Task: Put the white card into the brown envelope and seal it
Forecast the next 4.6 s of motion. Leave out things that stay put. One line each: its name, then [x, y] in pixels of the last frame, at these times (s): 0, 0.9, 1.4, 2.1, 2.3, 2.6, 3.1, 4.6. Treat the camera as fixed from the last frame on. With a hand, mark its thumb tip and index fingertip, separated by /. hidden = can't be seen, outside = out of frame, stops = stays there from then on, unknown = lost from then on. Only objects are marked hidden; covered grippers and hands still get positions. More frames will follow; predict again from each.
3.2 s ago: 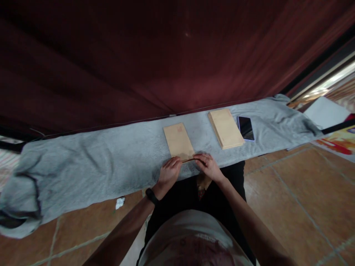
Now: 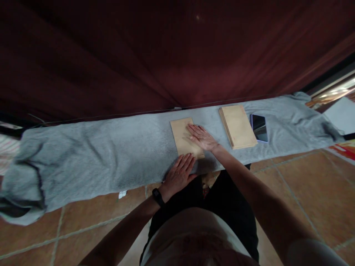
left hand: [196, 176]/[196, 160] [197, 175]/[196, 159] [197, 175]/[196, 159] [192, 159]/[192, 146] [187, 150]/[184, 138] [196, 144]/[192, 131] [188, 128]/[187, 119] [191, 165]/[198, 155]
right hand: [190, 138]/[187, 128] [192, 151]/[187, 140] [197, 166]/[192, 153] [196, 172]/[193, 158] stops

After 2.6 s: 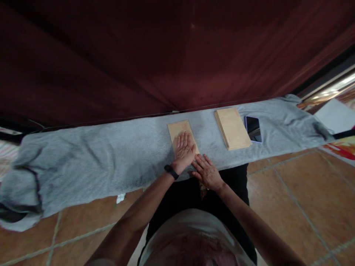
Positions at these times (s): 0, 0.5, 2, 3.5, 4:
left hand: [193, 146]/[189, 134] [184, 131]/[184, 122] [187, 167]/[194, 157] [182, 149]/[186, 141] [183, 144]/[187, 134]
right hand: [192, 174]/[189, 161] [192, 173]/[189, 159] [193, 173]/[191, 161] [189, 149]/[184, 139] [196, 163]/[190, 152]

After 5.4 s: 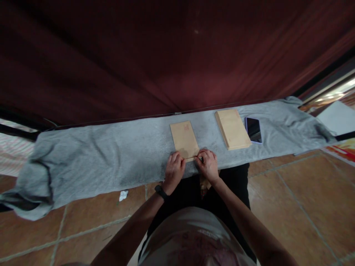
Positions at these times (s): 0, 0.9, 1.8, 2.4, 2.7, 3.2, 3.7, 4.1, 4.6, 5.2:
single brown envelope: [184, 140] [184, 141] [185, 140] [185, 141] [185, 141] [185, 140] [185, 141] [185, 142] [185, 141] [184, 132]
left hand: [183, 160]/[184, 162] [181, 161]/[182, 162] [181, 160]/[183, 160] [192, 165]/[195, 156] [209, 175]/[204, 157] [196, 176]/[189, 159] [191, 176]/[185, 159] [186, 170]/[183, 161] [181, 161]/[178, 154] [195, 153]/[190, 142]
right hand: [196, 157]/[197, 158] [201, 156]/[200, 157] [191, 170]/[189, 158] [199, 168]/[196, 157] [199, 169]/[195, 158] [199, 167]/[196, 157] [191, 171]/[189, 160] [194, 170]/[192, 159] [194, 169]/[192, 159] [197, 158]/[193, 155]

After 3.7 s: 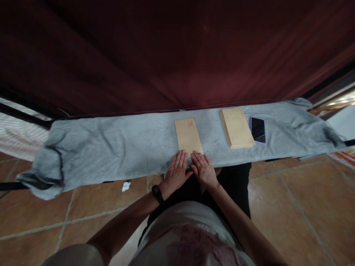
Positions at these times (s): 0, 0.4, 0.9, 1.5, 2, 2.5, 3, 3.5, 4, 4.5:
single brown envelope: [188, 137] [188, 137] [188, 136] [187, 127] [196, 135] [193, 134] stops
left hand: [192, 171]/[187, 154] [187, 165]/[185, 156] [183, 156]/[180, 149] [197, 148]/[193, 137] [197, 155]/[200, 147] [189, 155]/[195, 148] stops
right hand: [192, 166]/[191, 156] [195, 165]/[194, 154] [195, 164]/[194, 154] [198, 153]/[195, 150] [198, 151]/[200, 155] [203, 153]/[198, 154] [198, 157]/[196, 148] stops

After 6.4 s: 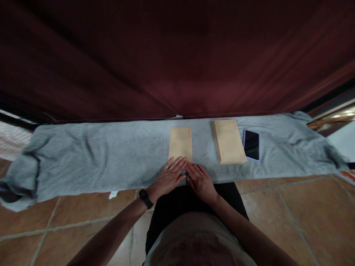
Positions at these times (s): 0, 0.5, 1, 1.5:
left hand: [185, 176]/[189, 163] [179, 171]/[180, 160] [177, 171]/[181, 164] [189, 180]/[188, 166]
right hand: [190, 179]/[185, 168] [192, 163]/[190, 154] [191, 155]/[189, 148] [181, 159]/[175, 151]

